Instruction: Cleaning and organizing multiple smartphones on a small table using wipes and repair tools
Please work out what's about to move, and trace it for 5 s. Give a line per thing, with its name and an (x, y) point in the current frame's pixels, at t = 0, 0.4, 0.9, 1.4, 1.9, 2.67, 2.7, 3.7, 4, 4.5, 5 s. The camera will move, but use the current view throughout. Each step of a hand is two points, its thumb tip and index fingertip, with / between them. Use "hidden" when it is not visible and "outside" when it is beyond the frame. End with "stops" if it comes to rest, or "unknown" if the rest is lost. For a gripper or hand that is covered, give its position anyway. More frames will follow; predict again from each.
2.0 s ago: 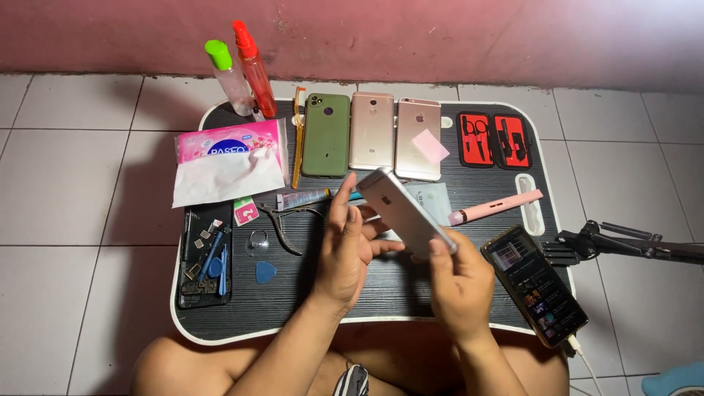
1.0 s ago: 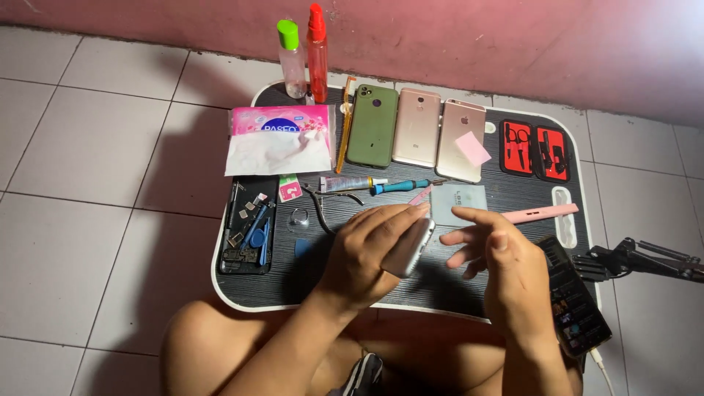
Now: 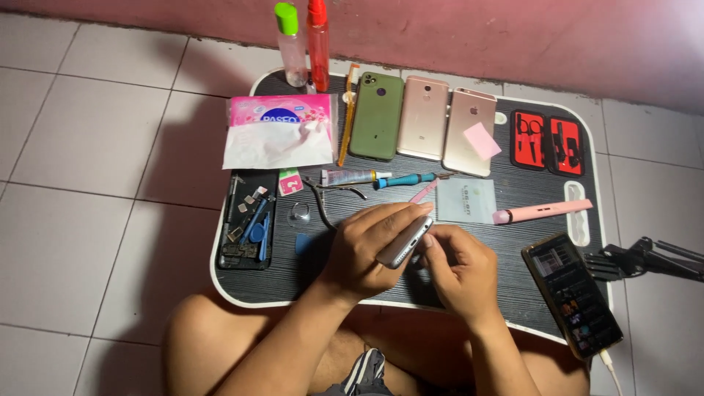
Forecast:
silver iPhone with black screen: (405, 242) (340, 211) (137, 184) (112, 185) (123, 184) (246, 187) (249, 186) (285, 196) (258, 188) (257, 186) (240, 185)
pink Paseo tissue pack: (280, 131) (280, 131) (283, 127) (282, 122) (288, 121) (445, 127) (438, 131) (357, 135) (327, 122) (326, 125) (309, 110)
red and black manicure kit case: (547, 144) (547, 144) (547, 144) (547, 144) (547, 144) (547, 144) (547, 144) (547, 144) (542, 141) (549, 141) (495, 105)
left hand: (405, 232)/(428, 210) (360, 207)/(368, 179) (152, 166)/(151, 126) (112, 164)/(117, 125) (125, 163)/(129, 124) (263, 174)/(266, 134) (262, 174)/(272, 134) (236, 161)/(297, 154) (196, 157)/(262, 135) (189, 156)/(263, 134) (162, 165)/(237, 126)
right hand: (430, 240)/(422, 235) (380, 225)/(380, 221) (323, 164)/(310, 110) (327, 145)/(318, 124) (337, 129)/(329, 114) (492, 143)/(502, 145) (489, 149)/(494, 145) (528, 119)/(563, 87) (540, 144)/(590, 138) (547, 141)/(572, 134) (492, 107)/(519, 81)

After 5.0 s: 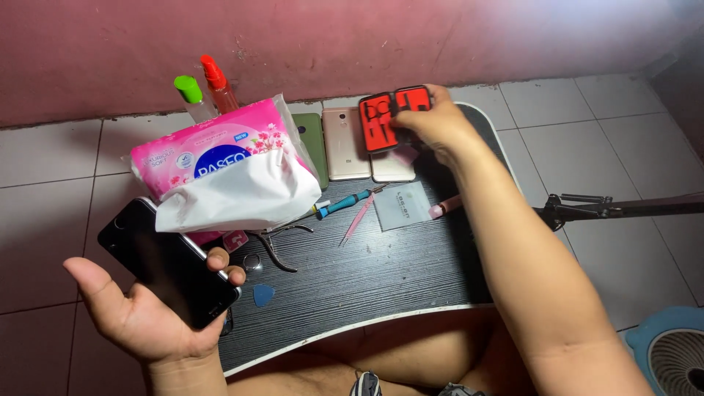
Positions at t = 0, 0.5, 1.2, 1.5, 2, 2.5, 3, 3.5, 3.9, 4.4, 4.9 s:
silver iPhone with black screen: (168, 263) (178, 264) (282, 260) (297, 263) (252, 263) (170, 260) (139, 266) (143, 264) (141, 266) (132, 266) (137, 263)
pink Paseo tissue pack: (224, 169) (225, 175) (356, 187) (499, 99) (465, 135) (435, 138) stops
red and black manicure kit case: (396, 118) (334, 129) (334, 142) (334, 142) (334, 142) (318, 146) (318, 147) (314, 147) (303, 150) (304, 147) (359, 111)
left hand: (74, 271)/(150, 208) (82, 268)/(174, 220) (207, 244)/(298, 219) (230, 244)/(325, 204) (166, 256)/(271, 199) (71, 269)/(177, 192) (29, 282)/(134, 196) (33, 283)/(134, 195) (31, 281)/(135, 195) (19, 287)/(124, 197) (27, 283)/(132, 193)
right hand: (396, 120)/(412, 91) (330, 151)/(357, 112) (392, 161)/(386, 159) (513, 117)/(514, 119) (455, 151)/(499, 128) (341, 125)/(367, 126) (355, 122)/(370, 119) (347, 126)/(362, 122) (316, 136)/(343, 114) (306, 148)/(333, 110) (355, 99)/(364, 90)

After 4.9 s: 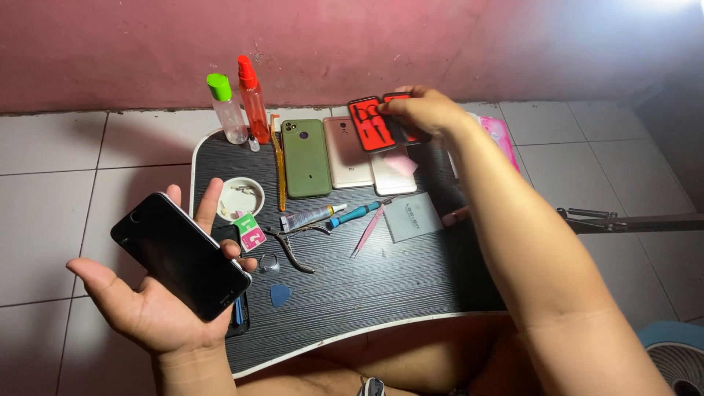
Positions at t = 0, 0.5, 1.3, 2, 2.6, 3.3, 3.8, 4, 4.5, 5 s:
silver iPhone with black screen: (180, 256) (196, 254) (198, 257) (205, 254) (177, 252) (135, 262) (136, 263) (140, 262) (137, 265) (134, 267)
pink Paseo tissue pack: (495, 136) (495, 136) (490, 137) (477, 142) (477, 151) stops
red and black manicure kit case: (386, 121) (424, 138) stops
thin metal pry tool: hidden hidden hidden hidden hidden hidden hidden hidden (285, 192) (300, 206)
left hand: (80, 271)/(176, 187) (106, 265)/(195, 184) (104, 272)/(195, 190) (112, 263)/(203, 186) (73, 266)/(170, 187) (17, 284)/(127, 190) (19, 284)/(128, 191) (22, 282)/(132, 190) (19, 286)/(130, 195) (13, 289)/(126, 199)
right hand: (379, 109)/(387, 101) (443, 110)/(441, 119) (480, 167)/(484, 144) (469, 141)/(485, 119) (336, 163)/(325, 151) (287, 183)/(283, 172) (289, 222)/(286, 205) (292, 229)/(289, 224) (295, 214)/(313, 214) (341, 217)/(350, 223)

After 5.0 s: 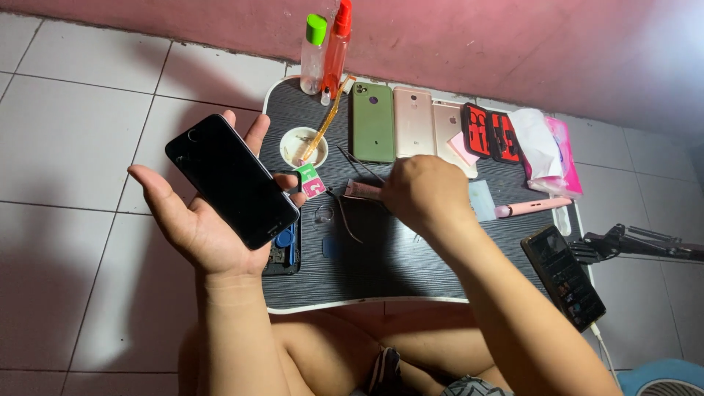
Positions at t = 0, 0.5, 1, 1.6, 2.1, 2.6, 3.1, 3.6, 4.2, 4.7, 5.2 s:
silver iPhone with black screen: (232, 181) (217, 181) (208, 178) (213, 177) (207, 171) (202, 179) (191, 173) (215, 171) (208, 171) stops
red and black manicure kit case: (491, 134) (491, 134) (491, 134) (491, 134) (491, 134) (491, 134) (491, 134) (474, 115) (487, 133) (482, 132) (437, 117)
orange toothbrush: (327, 121) (333, 101) (374, 147) (424, 175) stops
thin metal pry tool: (364, 167) hidden hidden (386, 184) stops
left hand: (137, 172)/(233, 115) (120, 175)/(214, 113) (106, 173)/(205, 109) (114, 171)/(208, 110) (107, 167)/(200, 110) (97, 176)/(197, 120) (88, 168)/(189, 117) (118, 163)/(211, 117) (114, 159)/(201, 119) (102, 165)/(198, 119) (105, 163)/(202, 123)
right hand: (401, 187)/(405, 195) (315, 147)/(307, 139) (333, 177)/(338, 171) (367, 117)/(365, 122) (412, 132)/(411, 130) (349, 165)/(346, 152) (318, 197)/(316, 151) (465, 122)/(483, 138) (501, 146)/(489, 100) (495, 166)/(480, 103) (456, 161)/(430, 89)

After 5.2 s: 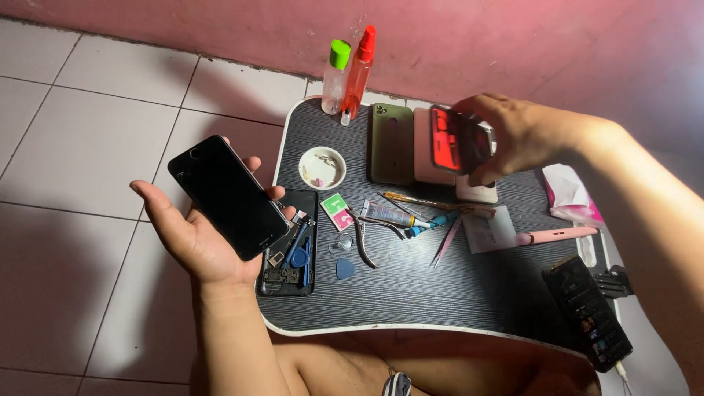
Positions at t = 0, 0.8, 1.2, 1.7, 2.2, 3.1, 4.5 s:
silver iPhone with black screen: (229, 198) (206, 189) (222, 186) (225, 190) (257, 188) (253, 193) (263, 197)
red and black manicure kit case: (460, 141) (279, 145) (288, 148) (450, 152) (512, 167) (516, 160) (516, 160)
small pink cloth: (480, 171) (480, 171) (480, 171) (480, 171) (480, 171) (447, 158) (352, 143)
left hand: (137, 187)/(229, 146) (119, 173)/(210, 151) (140, 165)/(229, 154) (145, 173)/(234, 148) (196, 168)/(260, 147) (183, 173)/(262, 147) (190, 175)/(271, 152)
right hand: (478, 187)/(453, 112) (256, 167)/(307, 147) (266, 162)/(310, 136) (467, 193)/(447, 118) (528, 201)/(506, 138) (452, 180)/(456, 168) (407, 166)/(396, 141)

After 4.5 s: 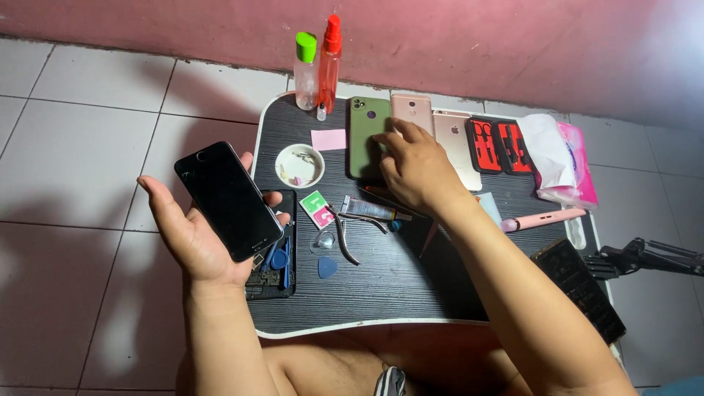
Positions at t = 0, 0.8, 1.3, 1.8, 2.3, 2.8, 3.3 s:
silver iPhone with black screen: (229, 201) (234, 206) (187, 203) (184, 200) (209, 203) (204, 201) (211, 201)
blue opening pick: (327, 266) (327, 266) (334, 270) (305, 209) (270, 136) stops
clear suction cup with ring: (324, 240) (324, 240) (324, 240) (324, 240) (320, 238) (299, 188) (273, 125)
left hand: (144, 184)/(236, 154) (151, 186)/(240, 156) (84, 197)/(185, 155) (90, 189)/(182, 153) (122, 185)/(210, 152) (115, 183)/(207, 152) (124, 182)/(213, 151)
right hand: (385, 158)/(373, 134) (350, 285)/(346, 266) (325, 279)/(335, 261) (298, 124)/(295, 116) (318, 247)/(324, 235) (297, 138)/(304, 132) (268, 264)/(291, 240)

